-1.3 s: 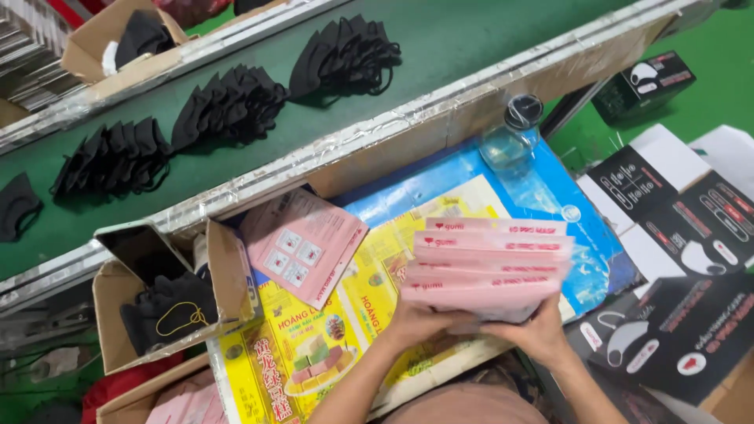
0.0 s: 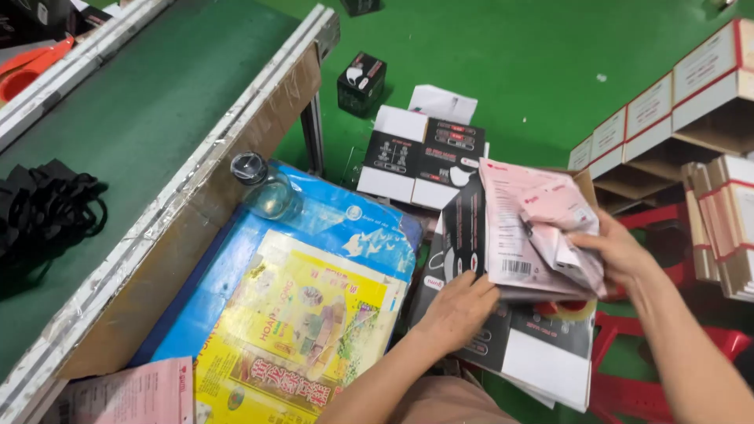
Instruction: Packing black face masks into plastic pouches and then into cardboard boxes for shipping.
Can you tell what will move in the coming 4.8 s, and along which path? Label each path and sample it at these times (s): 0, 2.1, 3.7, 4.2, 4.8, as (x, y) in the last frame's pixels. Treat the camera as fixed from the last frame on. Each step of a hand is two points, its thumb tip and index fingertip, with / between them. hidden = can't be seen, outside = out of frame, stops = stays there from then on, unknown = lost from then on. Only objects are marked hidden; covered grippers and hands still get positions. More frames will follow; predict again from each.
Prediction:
stack of filled pink pouches: (542, 230) hidden (521, 255) (521, 255) hidden
bundle of black masks: (45, 218) (127, 189) (306, 387) (349, 411) outside
left hand: (489, 311)/(494, 297) (121, 208)/(110, 184) outside/(292, 421) outside/(313, 403) outside
right hand: (575, 233)/(575, 204) (437, 270)/(439, 214) (346, 387)/(319, 361) (353, 397)/(342, 377) (325, 416)/(300, 405)

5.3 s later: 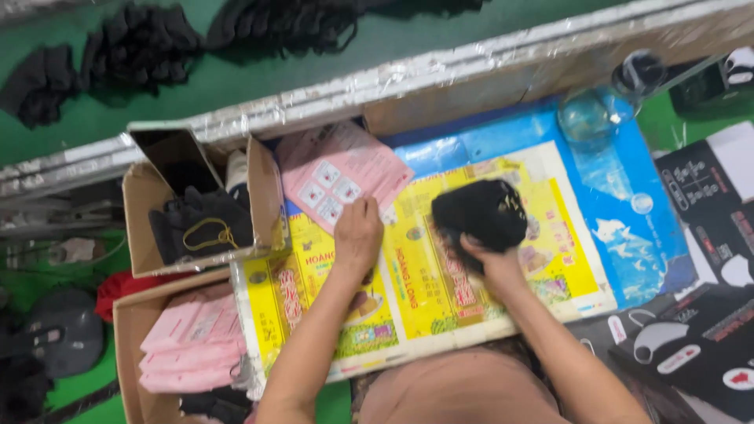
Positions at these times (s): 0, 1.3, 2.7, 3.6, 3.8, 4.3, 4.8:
bundle of black masks: (479, 218) (495, 260) hidden hidden hidden hidden hidden
bundle of black masks: (283, 24) (283, 24) (283, 24) (283, 24) (283, 24) (283, 24) outside
pink plastic pouch: (344, 174) (413, 205) (520, 341) (506, 329) (518, 301) (585, 201) (587, 203)
left hand: (370, 213)/(371, 202) (444, 251)/(439, 243) (512, 342)/(506, 332) (492, 318)/(481, 313) (484, 277)/(474, 269) (475, 22)/outside (518, 36)/(541, 17)
right hand: (463, 244)/(463, 227) (468, 283)/(460, 267) (542, 342)/(542, 318) (536, 344)/(538, 329) (584, 315)/(573, 285) (608, 210)/(681, 190) (564, 191)/(647, 142)

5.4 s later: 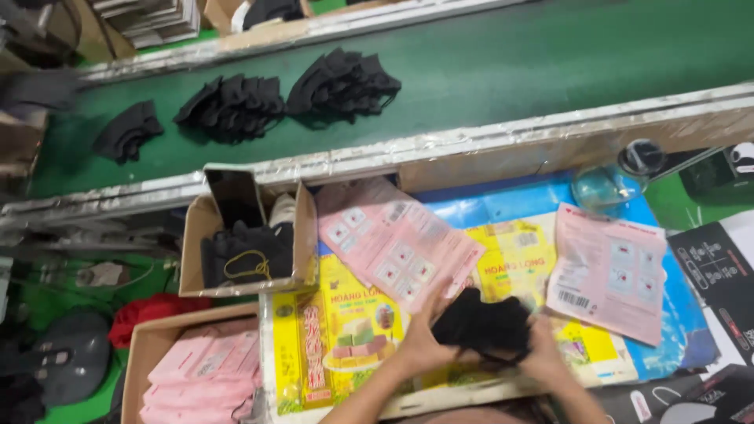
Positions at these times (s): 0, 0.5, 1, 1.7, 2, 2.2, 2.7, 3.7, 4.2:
bundle of black masks: (483, 326) (481, 330) (496, 330) (504, 321) (510, 356) (511, 383) (533, 287) (503, 295) hidden
pink plastic pouch: (412, 253) (412, 253) (412, 253) (412, 253) (412, 253) (412, 253) (423, 245) (423, 256) (483, 335)
left hand: (472, 358)/(445, 275) (466, 358)/(463, 304) (474, 352)/(469, 310) (466, 378)/(490, 325) (494, 358)/(493, 332) (488, 372)/(494, 354) (455, 285)/(454, 276) (453, 291)/(455, 279) (520, 402)/(520, 368)
right hand: (500, 348)/(512, 314) (495, 346)/(513, 292) (517, 366)/(516, 334) (512, 366)/(518, 351) (513, 356)/(526, 311) (508, 362)/(501, 323) (512, 310)/(521, 291) (527, 293)/(518, 271) (520, 349)/(515, 337)

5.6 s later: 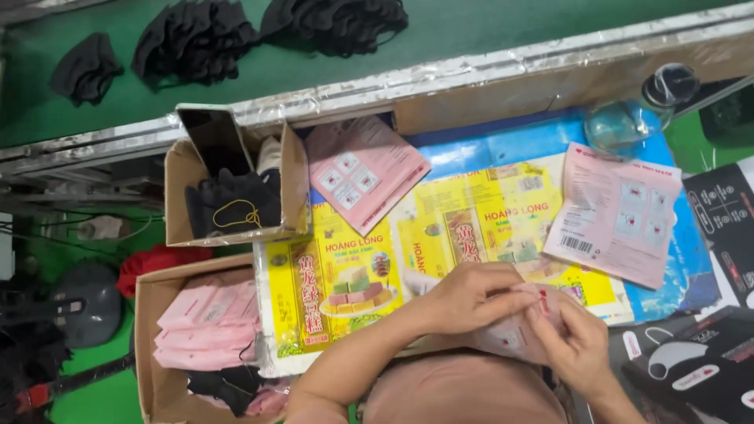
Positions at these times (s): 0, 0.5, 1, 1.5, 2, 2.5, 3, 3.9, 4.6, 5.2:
bundle of black masks: (333, 24) (333, 24) (333, 24) (333, 24) (333, 24) outside (549, 161) (452, 257) (466, 316) (488, 221)
pink plastic pouch: (507, 320) (494, 315) (510, 292) (518, 316) (579, 237) (613, 219) (626, 213) stops
left hand: (525, 303)/(525, 293) (533, 320)/(521, 307) (499, 265)/(496, 257) (502, 288)/(500, 281) (458, 200)/(451, 182) (369, 33)/outside (488, 210)/(531, 166) (433, 309)/(448, 268) (454, 321)/(457, 290) (386, 211)/(387, 199)
right hand: (533, 313)/(535, 293) (532, 324)/(530, 309) (541, 308)/(543, 297) (556, 337)/(564, 342) (605, 277)/(661, 225) (634, 257)/(675, 232) (531, 229)/(537, 183) (471, 300)/(478, 265) (471, 317)/(471, 282) (464, 243)/(473, 222)

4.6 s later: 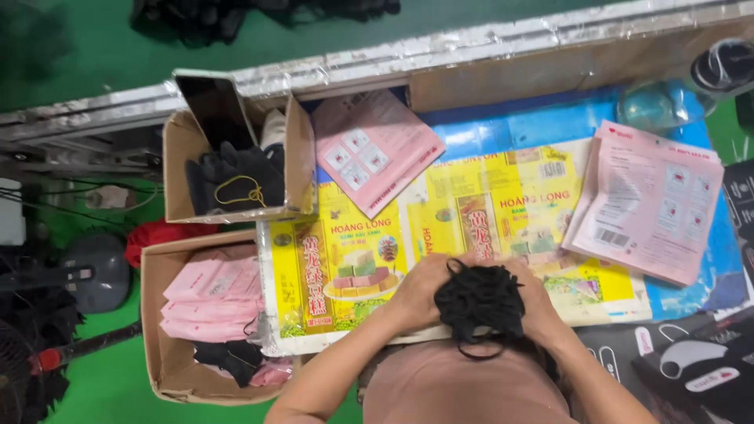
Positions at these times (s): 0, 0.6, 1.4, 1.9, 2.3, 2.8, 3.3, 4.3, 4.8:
bundle of black masks: (479, 302) (504, 197) (457, 217) (485, 238) (543, 262) hidden hidden hidden hidden
pink plastic pouch: (375, 150) (377, 127) (413, 159) (481, 160) (475, 181) (496, 287) (522, 298) (564, 333) (679, 336)
left hand: (462, 297)/(467, 266) (396, 179)/(397, 166) (391, 187)/(387, 194) (483, 205)/(477, 212) (495, 246)/(488, 243) (544, 360)/(541, 324) (542, 320)/(546, 296) (542, 322)/(554, 310) unknown
right hand: (480, 293)/(482, 257) (478, 216)/(489, 194) (449, 232)/(460, 211) (478, 282)/(453, 273) (493, 270)/(500, 245) (506, 319)/(501, 282) (509, 317)/(507, 290) (618, 361)/(625, 354) (707, 367)/(706, 363)

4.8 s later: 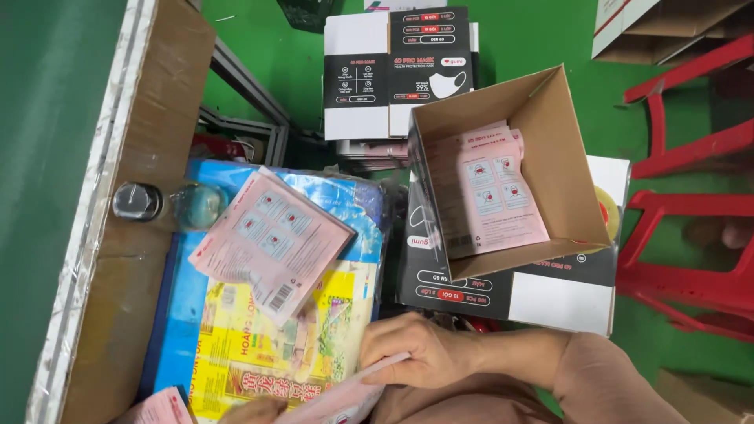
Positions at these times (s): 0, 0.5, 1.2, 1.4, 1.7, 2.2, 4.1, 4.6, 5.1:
pink plastic pouch: (271, 245) (271, 245) (258, 260) (298, 294) (280, 342) (524, 140) hidden hidden hidden
pink plastic pouch: (275, 244) (275, 244) (279, 282) (318, 333) (312, 387) (563, 130) hidden hidden hidden
pink plastic pouch: (342, 398) (338, 347) (307, 297) (333, 353) (329, 404) (617, 143) hidden hidden hidden
right hand: (371, 389)/(373, 378) (343, 326)/(337, 302) (328, 323)/(333, 223) (354, 360)/(355, 250) (361, 414)/(327, 332) (605, 184)/(573, 159) unknown

